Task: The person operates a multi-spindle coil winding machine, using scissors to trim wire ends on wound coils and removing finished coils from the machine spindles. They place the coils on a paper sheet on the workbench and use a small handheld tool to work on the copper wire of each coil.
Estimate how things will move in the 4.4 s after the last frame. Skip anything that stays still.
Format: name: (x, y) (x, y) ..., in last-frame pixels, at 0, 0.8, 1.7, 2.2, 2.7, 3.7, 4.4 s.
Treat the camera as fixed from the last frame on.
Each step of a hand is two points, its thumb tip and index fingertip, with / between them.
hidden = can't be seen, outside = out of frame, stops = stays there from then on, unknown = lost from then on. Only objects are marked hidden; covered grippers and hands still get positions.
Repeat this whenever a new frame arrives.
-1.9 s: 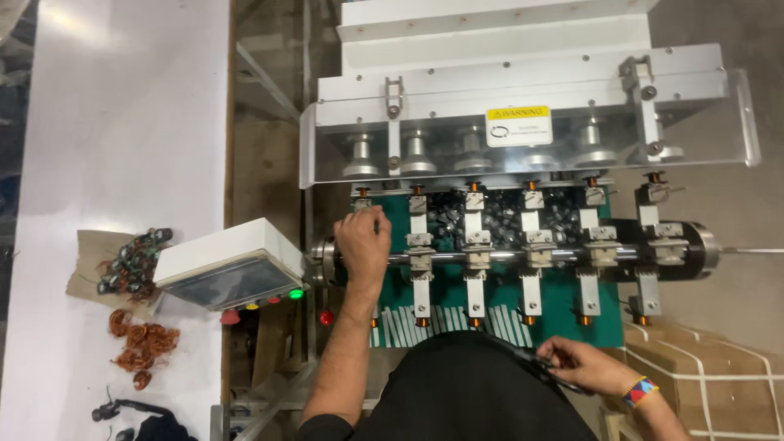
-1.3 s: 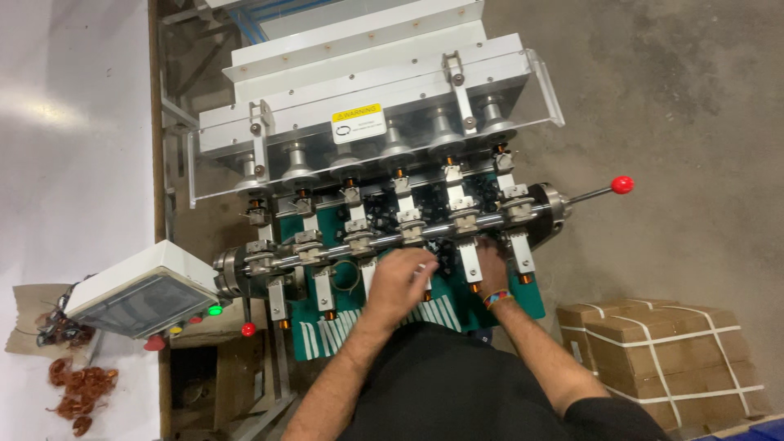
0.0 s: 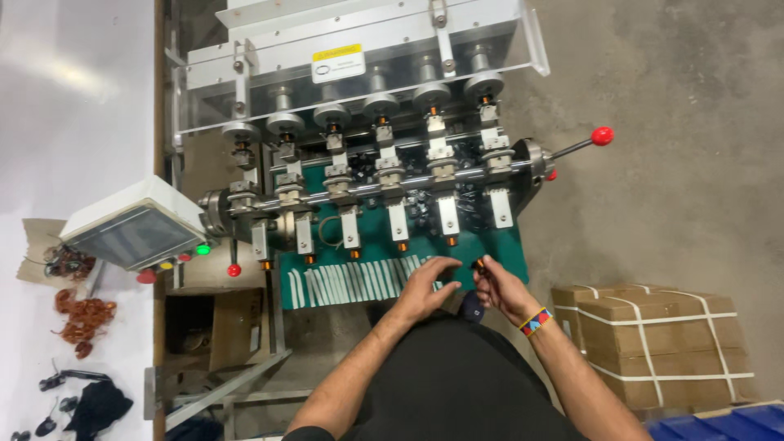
copper coil on black bobbin: (479, 266) (392, 314) (391, 290) (384, 273) (366, 291) (393, 280) (485, 251)
white tape strip: hidden (434, 269) (434, 269) (395, 303) (375, 297) hidden hidden
left hand: (459, 285)/(460, 265) (391, 311)/(403, 294) (393, 300)/(386, 282) (390, 292)/(384, 264) (368, 295)/(377, 282) (408, 291)/(406, 273) (426, 253)/(424, 255)
right hand: (484, 257)/(477, 278) (409, 295)/(410, 296) (424, 250)/(425, 246) (397, 286)/(394, 271) (394, 307)/(392, 303) (406, 300)/(404, 284) (475, 258)/(475, 244)

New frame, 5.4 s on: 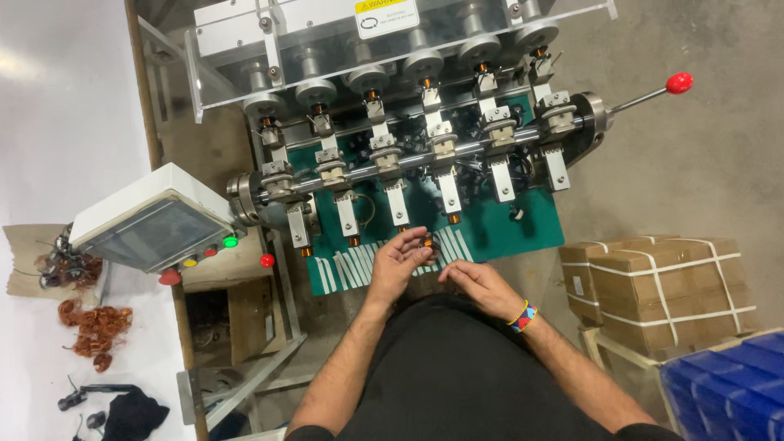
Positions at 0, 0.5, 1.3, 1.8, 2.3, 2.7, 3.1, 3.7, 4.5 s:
copper coil on black bobbin: (428, 243) (450, 243) (429, 264) (433, 259) (420, 267) (434, 262) (478, 261) (501, 219) (503, 219)
copper coil on black bobbin: (454, 218) (454, 218) (454, 218) (454, 218) (454, 218) (454, 218) (454, 218) (454, 218) (448, 252)
white tape strip: (464, 246) (464, 246) (451, 257) (442, 273) (431, 267) hidden hidden hidden hidden
left hand: (429, 253)/(429, 232) (448, 253)/(445, 233) (434, 274)/(422, 257) (433, 269)/(431, 249) (410, 272)/(418, 261) (425, 264)/(435, 252) (469, 268)/(459, 231) (439, 209)/(434, 205) (439, 271)/(438, 248)
right hand: (453, 271)/(446, 282) (456, 269)/(457, 272) (450, 256)/(447, 252) (443, 272)/(441, 262) (439, 272)/(433, 267) (448, 257)/(444, 251) (484, 271)/(476, 254) (488, 237)/(487, 220) (456, 234)/(454, 262)

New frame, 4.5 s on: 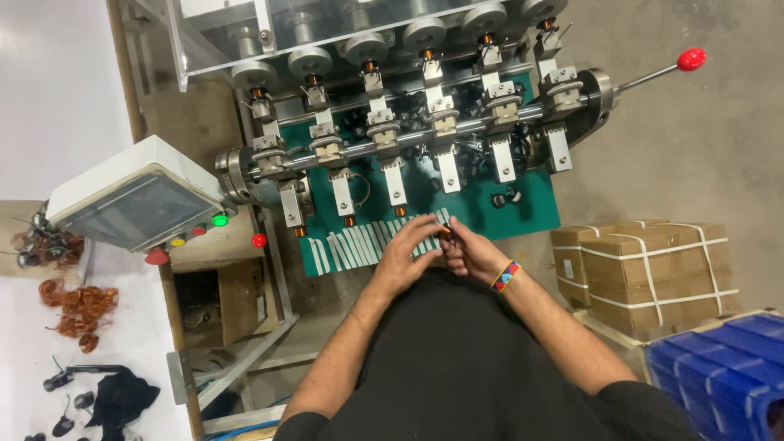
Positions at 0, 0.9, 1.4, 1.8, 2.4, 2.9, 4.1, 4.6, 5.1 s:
copper coil on black bobbin: (445, 233) (486, 250) (457, 230) (418, 241) (415, 235) (448, 232) (462, 241) (490, 199) (490, 199)
copper coil on black bobbin: (401, 211) (401, 211) (401, 211) (401, 211) (401, 211) (401, 211) (401, 211) (401, 211) (407, 225)
white tape strip: (455, 220) (455, 220) (455, 220) (455, 220) (428, 260) (462, 241) hidden hidden hidden
left hand: (435, 252)/(435, 229) (474, 250)/(478, 232) (460, 243)/(450, 226) (420, 249)/(411, 233) (419, 248)/(413, 225) (451, 241)/(451, 222) (460, 239)/(446, 230) (390, 202)/(385, 200) (410, 230)/(412, 224)
right hand: (452, 215)/(450, 244) (491, 233)/(485, 234) (474, 253)/(472, 254) (448, 221)/(449, 205) (435, 256)/(433, 244) (464, 248)/(463, 242) (474, 241)/(472, 231) (457, 230)/(458, 218) (408, 210)/(400, 226)

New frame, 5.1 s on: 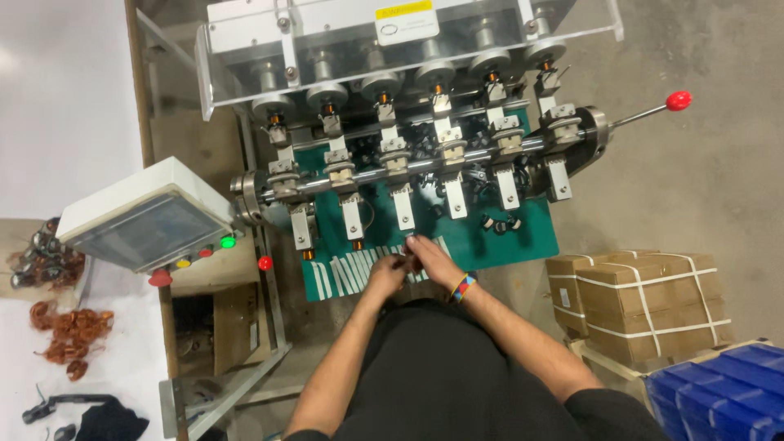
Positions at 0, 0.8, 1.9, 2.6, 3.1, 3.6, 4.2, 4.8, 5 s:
copper coil on black bobbin: (409, 249) (470, 243) (407, 279) (440, 264) (465, 271) (463, 269) (488, 231) (484, 220) (484, 220)
copper coil on black bobbin: (358, 244) (358, 244) (358, 244) (358, 244) (358, 244) (358, 244) (360, 252) (363, 260) (388, 280)
white tape strip: (447, 253) (447, 253) (447, 253) (447, 279) (464, 266) hidden hidden hidden hidden
left hand: (409, 253)/(412, 248) (464, 260)/(462, 239) (407, 290)/(402, 272) (440, 276)/(441, 256) (458, 274)/(458, 259) (471, 273)/(455, 254) (358, 219)/(351, 215) (371, 274)/(370, 268) (383, 290)/(382, 268)
right hand: (408, 234)/(400, 249) (482, 261)/(474, 276) (431, 247)/(430, 243) (451, 284)/(452, 279) (480, 255)/(479, 245) (480, 271)/(471, 260) (473, 235)/(478, 224) (366, 248)/(362, 265) (398, 269)/(404, 292)

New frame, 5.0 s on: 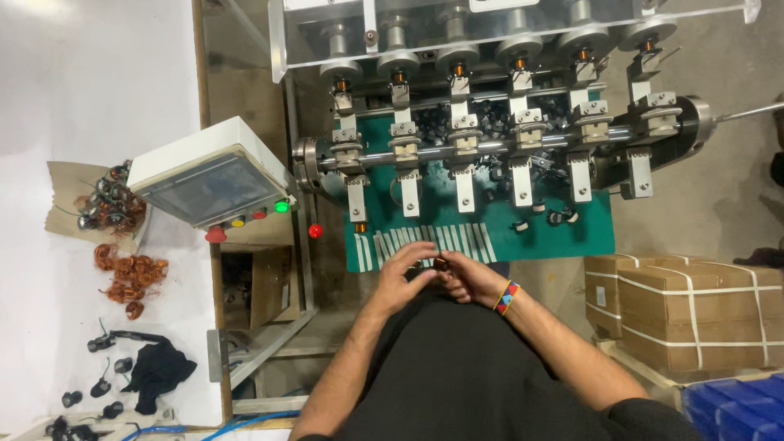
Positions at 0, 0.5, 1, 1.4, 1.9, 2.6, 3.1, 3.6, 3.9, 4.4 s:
copper coil on black bobbin: (440, 260) (490, 231) (514, 240) (470, 266) (475, 251) (502, 254) (526, 252) (535, 253) (543, 219) hidden
white tape strip: (486, 243) (486, 243) (486, 243) (486, 243) (472, 276) (499, 260) hidden hidden hidden hidden
left hand: (429, 269)/(431, 247) (481, 246)/(479, 226) (496, 252)/(486, 234) (462, 278)/(450, 260) (464, 267)/(460, 246) (477, 257)/(484, 246) (508, 266)/(498, 230) (458, 238)/(446, 233) (357, 199)/(341, 192) (382, 235)/(384, 238)
right hand: (444, 249)/(448, 273) (497, 254)/(488, 263) (503, 271)/(501, 278) (478, 229)/(476, 214) (478, 270)/(477, 254) (509, 258)/(508, 253) (514, 245)/(512, 241) (523, 254)/(521, 242) (522, 220)/(533, 214) (375, 225)/(366, 232)

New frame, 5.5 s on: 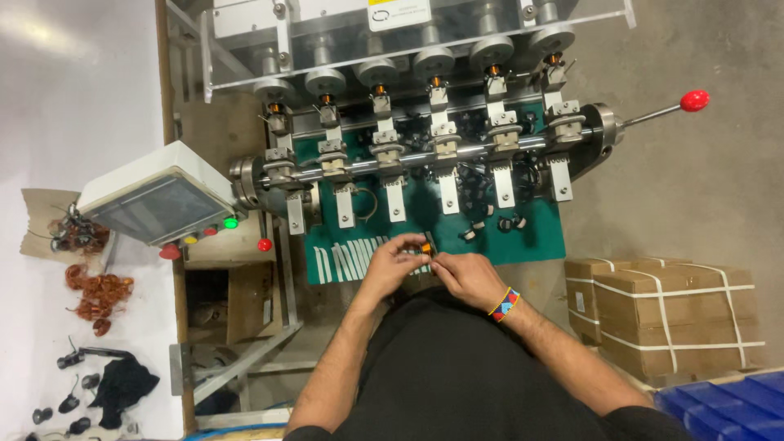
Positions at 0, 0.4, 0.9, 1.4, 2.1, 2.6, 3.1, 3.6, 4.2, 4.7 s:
copper coil on black bobbin: (425, 245) (409, 259) (395, 268) (415, 257) (420, 263) (454, 262) (511, 235) stops
white tape strip: (431, 252) (431, 252) (426, 275) (422, 283) (427, 258) hidden hidden hidden hidden hidden
left hand: (426, 262)/(426, 244) (413, 267)/(405, 253) (402, 280)/(394, 263) (412, 273)/(418, 251) (421, 271)/(426, 255) (462, 271)/(456, 250) (451, 231)/(429, 199) (448, 186)/(435, 150) (440, 210)/(441, 193) (433, 188)/(435, 183)
right hand: (436, 267)/(437, 267) (435, 263)/(435, 247) (419, 263)/(420, 258) (425, 266)/(429, 250) (444, 259)/(447, 254) (471, 276)/(466, 261) (511, 257)/(511, 238) (535, 336)/(535, 339) (517, 339)/(516, 340) (510, 334)/(510, 335)

